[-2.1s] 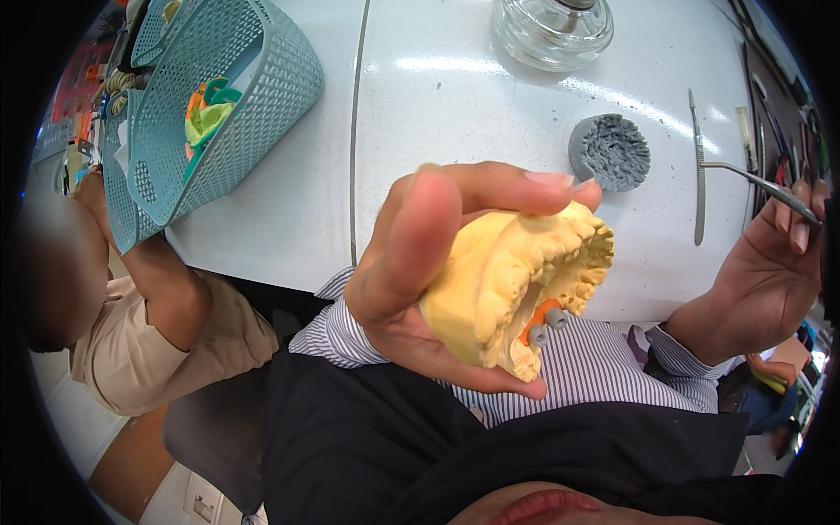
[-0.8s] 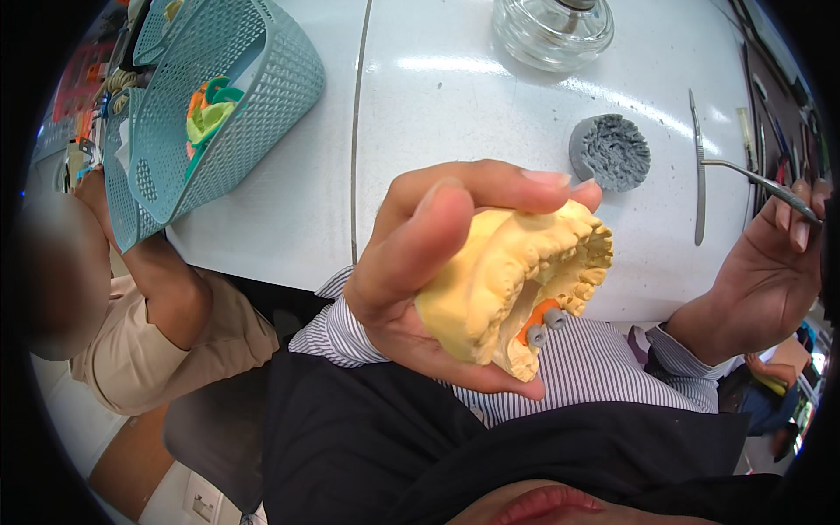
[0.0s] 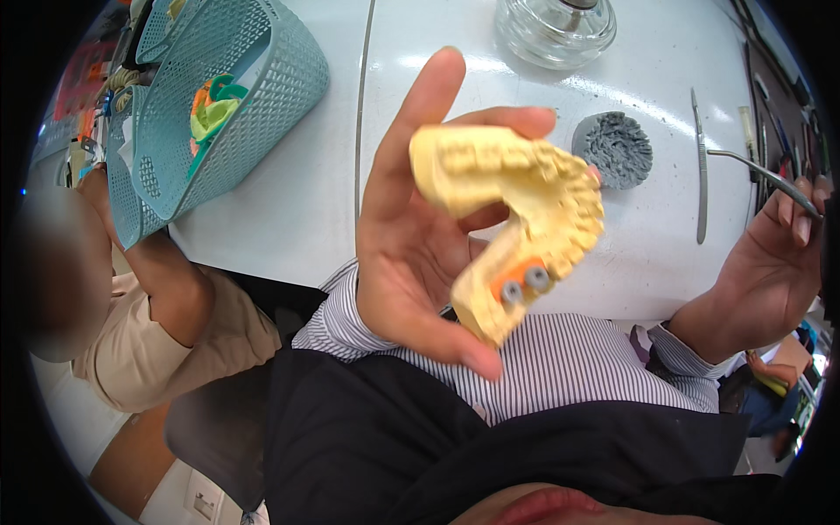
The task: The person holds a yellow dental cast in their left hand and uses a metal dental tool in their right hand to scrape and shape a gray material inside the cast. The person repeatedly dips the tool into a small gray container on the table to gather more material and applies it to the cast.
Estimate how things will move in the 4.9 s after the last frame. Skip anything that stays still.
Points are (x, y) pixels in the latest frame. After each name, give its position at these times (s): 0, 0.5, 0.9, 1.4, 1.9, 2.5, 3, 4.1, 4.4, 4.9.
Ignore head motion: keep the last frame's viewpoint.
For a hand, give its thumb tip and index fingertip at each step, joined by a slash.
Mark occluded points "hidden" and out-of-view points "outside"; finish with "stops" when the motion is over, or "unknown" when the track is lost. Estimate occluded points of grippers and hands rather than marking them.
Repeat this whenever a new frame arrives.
yellow dental cast: (532, 217) (502, 168) (522, 184) (500, 160) (502, 156) (567, 236) (561, 226) (488, 224) stops
metal dental tool with curved tip: (782, 184) (783, 163) (789, 125) (740, 77) (744, 78) (763, 142) (753, 131) (688, 281) stops
left hand: (480, 358)/(423, 56) (374, 178)/(485, 81) (469, 274)/(455, 62) (535, 270)/(446, 60) (544, 268)/(468, 87) (550, 329)/(575, 164) (552, 321)/(563, 140) (537, 289)/(422, 120) (537, 289)/(405, 106) (537, 290)/(397, 107)

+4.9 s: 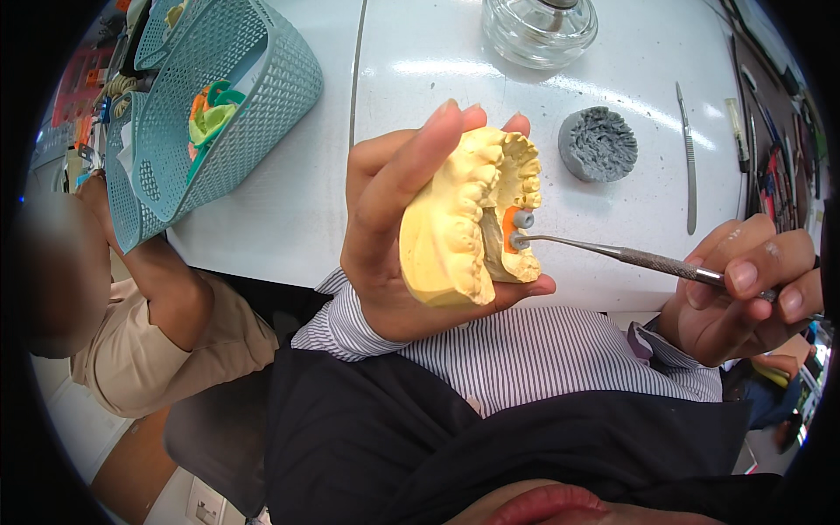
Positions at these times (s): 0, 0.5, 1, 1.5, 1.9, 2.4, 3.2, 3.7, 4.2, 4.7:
yellow dental cast: (472, 217) (470, 216) (469, 215) (469, 216) (468, 217) (472, 216) (489, 183) (556, 236) (552, 227) (495, 189)
metal dental tool with curved tip: (672, 266) (673, 265) (673, 267) (672, 269) (674, 268) (754, 96) (733, 73) (750, 132) (742, 122) (744, 208)
left hand: (527, 285)/(383, 110) (524, 285)/(380, 105) (523, 289)/(381, 113) (526, 289)/(378, 108) (523, 289)/(373, 110) (536, 313)/(432, 114) (533, 282)/(474, 102) (552, 320)/(581, 188) (552, 310)/(572, 169) (535, 284)/(488, 96)
right hand: (751, 306)/(773, 304) (751, 306)/(773, 301) (751, 308)/(773, 306) (754, 313)/(772, 306) (761, 318)/(778, 306) (785, 158)/(790, 128) (764, 118)/(770, 99) (755, 134)/(771, 100) (760, 127)/(767, 95) unknown

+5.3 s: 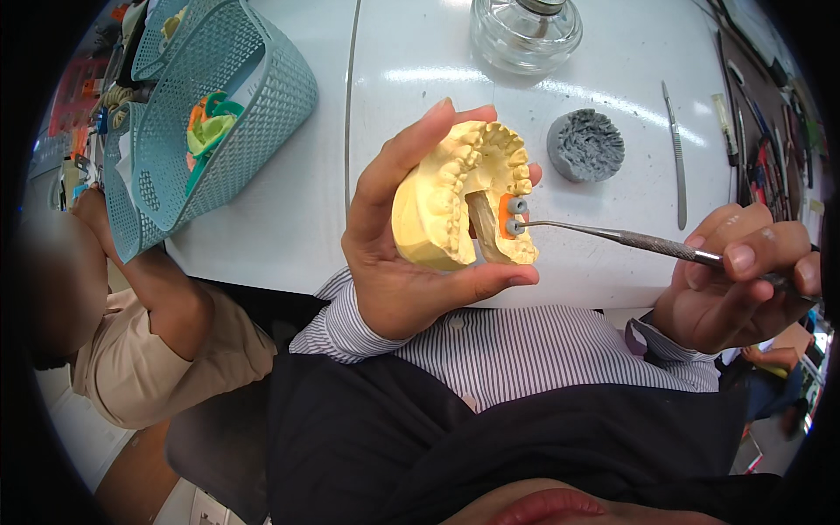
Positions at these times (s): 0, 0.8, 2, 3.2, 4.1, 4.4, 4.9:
yellow dental cast: (466, 192) (466, 193) hidden (467, 190) (463, 190) (471, 174) (464, 195)
metal dental tool with curved tip: (675, 248) (669, 253) (664, 251) (665, 250) (667, 250) (734, 184) (735, 177)
right hand: (760, 296)/(803, 257) (760, 299)/(791, 256) (755, 287)/(752, 279) (754, 293)/(778, 263) (760, 291)/(758, 269) (795, 221)/(782, 199) (796, 221)/(780, 209)

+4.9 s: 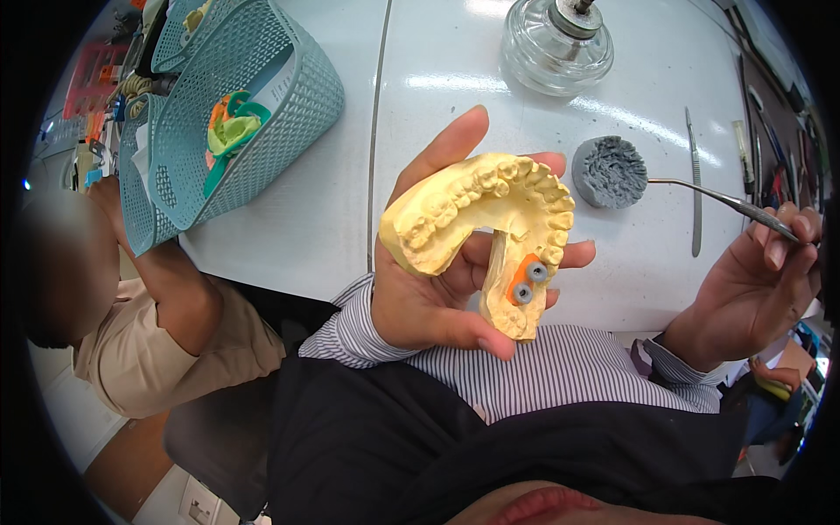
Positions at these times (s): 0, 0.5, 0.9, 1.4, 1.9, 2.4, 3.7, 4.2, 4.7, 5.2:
yellow dental cast: (496, 220) (496, 201) (482, 193) (541, 275) outside hidden (562, 382) (564, 390) (565, 394) (570, 223)
metal dental tool with curved tip: (753, 213) (761, 201) (786, 186) (804, 197) (775, 159) (782, 169) (731, 97) (730, 98) (729, 99) (761, 170)
left hand: (497, 356)/(448, 108) (450, 301)/(463, 99) (351, 186)/(507, 96) (328, 260)/(601, 111) unknown
right hand: (806, 258)/(793, 247) (808, 250)/(800, 240) (820, 255)/(824, 243) unknown

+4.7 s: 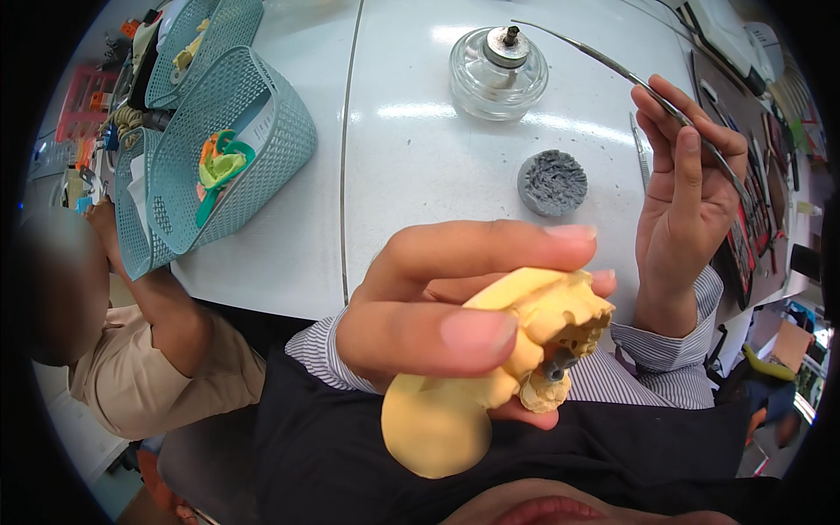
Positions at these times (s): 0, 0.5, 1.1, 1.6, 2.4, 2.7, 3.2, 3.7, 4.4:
yellow dental cast: (499, 370) (508, 230) (518, 241) (491, 217) (468, 252) (463, 253) (460, 252) stops
metal dental tool with curved tip: (654, 94) (697, 155) (684, 145) (678, 150) (643, 275) stops
left hand: (523, 385)/(499, 219) (531, 305)/(500, 165) (528, 309)/(521, 179) (527, 297)/(486, 149) (511, 299)/(393, 156) (516, 302)/(383, 161) (516, 302)/(377, 159) (516, 303)/(378, 159) (512, 298)/(371, 165)
right hand: (701, 142)/(697, 119) (736, 166)/(728, 135) (709, 153)/(701, 123) (736, 163)/(727, 134) (743, 309)/(749, 287) stops

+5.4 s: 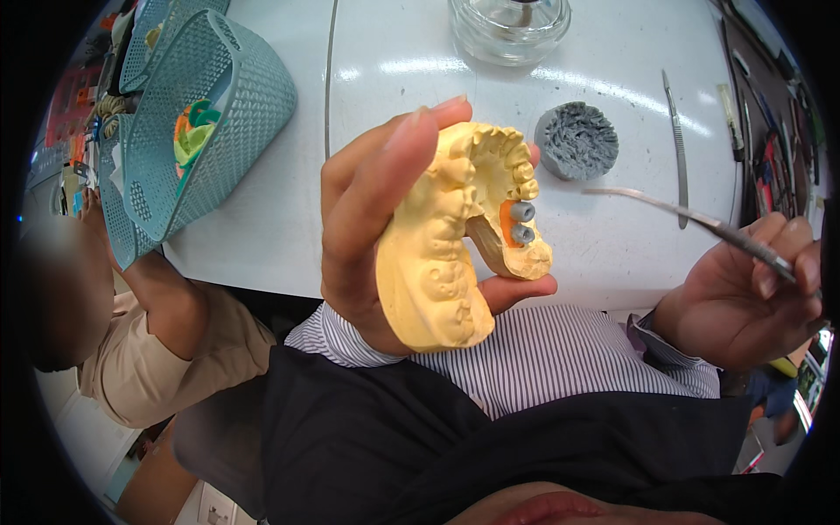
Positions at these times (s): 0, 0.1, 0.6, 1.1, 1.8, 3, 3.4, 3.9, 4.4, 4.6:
yellow dental cast: (457, 231) (462, 235) (474, 318) (482, 275) (554, 231) (465, 205) (466, 201) (466, 199) hidden hidden
metal dental tool with curved tip: (728, 235) (762, 165) (709, 54) (726, 63) (736, 123) (691, 278) (687, 282) stops
left hand: (529, 287)/(338, 117) (537, 292)/(340, 123) (540, 349)/(384, 188) (542, 337)/(452, 160) (561, 330)/(567, 157) (528, 296)/(419, 98) (527, 289)/(411, 89) (531, 281)/(385, 78) unknown

